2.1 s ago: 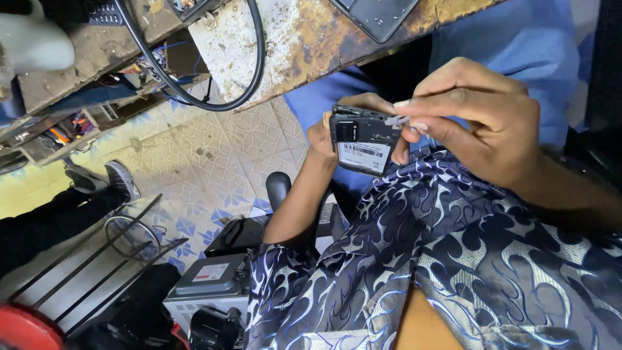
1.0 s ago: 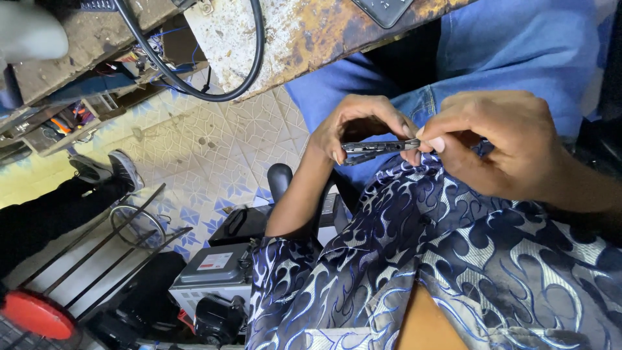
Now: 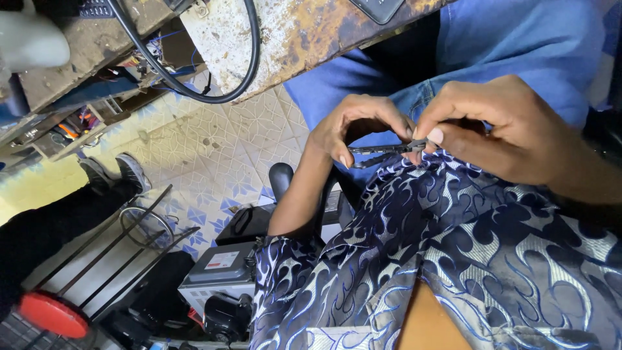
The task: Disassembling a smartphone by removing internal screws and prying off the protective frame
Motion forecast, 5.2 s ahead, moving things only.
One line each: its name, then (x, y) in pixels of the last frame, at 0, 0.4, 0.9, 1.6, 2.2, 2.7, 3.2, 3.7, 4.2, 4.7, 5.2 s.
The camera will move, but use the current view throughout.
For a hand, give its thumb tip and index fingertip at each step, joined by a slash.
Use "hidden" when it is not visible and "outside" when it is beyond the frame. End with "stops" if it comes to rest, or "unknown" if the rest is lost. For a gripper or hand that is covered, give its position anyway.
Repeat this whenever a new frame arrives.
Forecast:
opened smartphone with white battery label: (383, 153) (378, 161) (376, 159) (377, 135) (360, 111) (365, 115) (373, 126) (373, 118) (379, 114) (374, 101) (367, 87)
thin metal pry tool: (420, 143) hidden hidden (429, 115) (420, 94) (411, 95) (414, 91) (412, 81) (416, 68) (429, 38) hidden
black protective frame with camera cover: hidden hidden hidden (380, 117) (352, 68) (361, 72) (373, 86) (370, 79) (378, 77) (366, 59) (354, 43)
left hand: (348, 164)/(404, 134) (349, 184)/(403, 147) (349, 180)/(402, 141) (341, 112)/(399, 103) (303, 67)/(367, 36) (303, 68)/(379, 43) (315, 75)/(391, 57) (319, 67)/(390, 48) (335, 66)/(405, 45) (338, 56)/(389, 25) (321, 47)/(361, 11)
right hand: (430, 135)/(415, 135) (429, 155)/(412, 155) (428, 147)/(413, 150) (447, 111)/(435, 100) (437, 103)/(428, 74) (423, 91)/(428, 85) (431, 89)/(429, 83) (426, 87)/(419, 73) (426, 69)/(420, 60) (440, 39)/(413, 19) (375, 50)/outside

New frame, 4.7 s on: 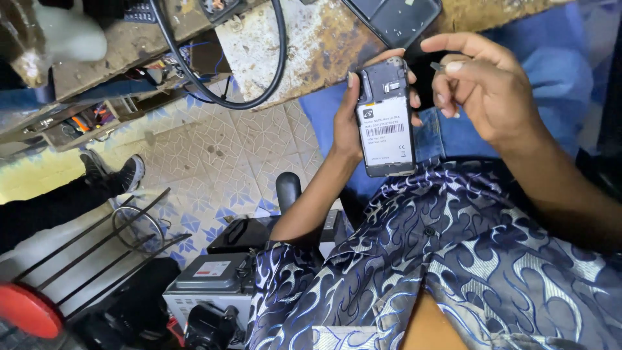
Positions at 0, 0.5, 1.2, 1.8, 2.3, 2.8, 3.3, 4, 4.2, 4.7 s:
opened smartphone with white battery label: (385, 118) (379, 105) (382, 107) (378, 108) (375, 107) stops
black protective frame with camera cover: (381, 80) (367, 67) (375, 67) hidden hidden hidden hidden hidden hidden hidden
left hand: (356, 74)/(404, 52) (341, 65)/(380, 38) (326, 68)/(400, 59) (318, 72)/(391, 37) (319, 71)/(386, 36) (324, 71)/(386, 47) (323, 72)/(385, 48) (323, 77)/(382, 43) (323, 76)/(380, 43) (354, 76)/(383, 49)
right hand: (448, 69)/(426, 50) (389, 73)/(395, 25) (391, 82)/(397, 34) unknown

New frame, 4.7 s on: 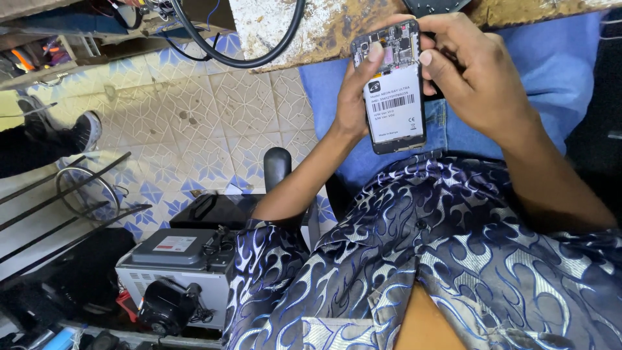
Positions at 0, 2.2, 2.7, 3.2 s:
opened smartphone with white battery label: (391, 87) (397, 95) (403, 106) (408, 139)
left hand: (377, 51)/(411, 27) (382, 52)/(423, 30) (416, 74)/(446, 46) (420, 133)/(463, 106)
right hand: (425, 52)/(414, 27) (598, 19)/(594, 37) unknown

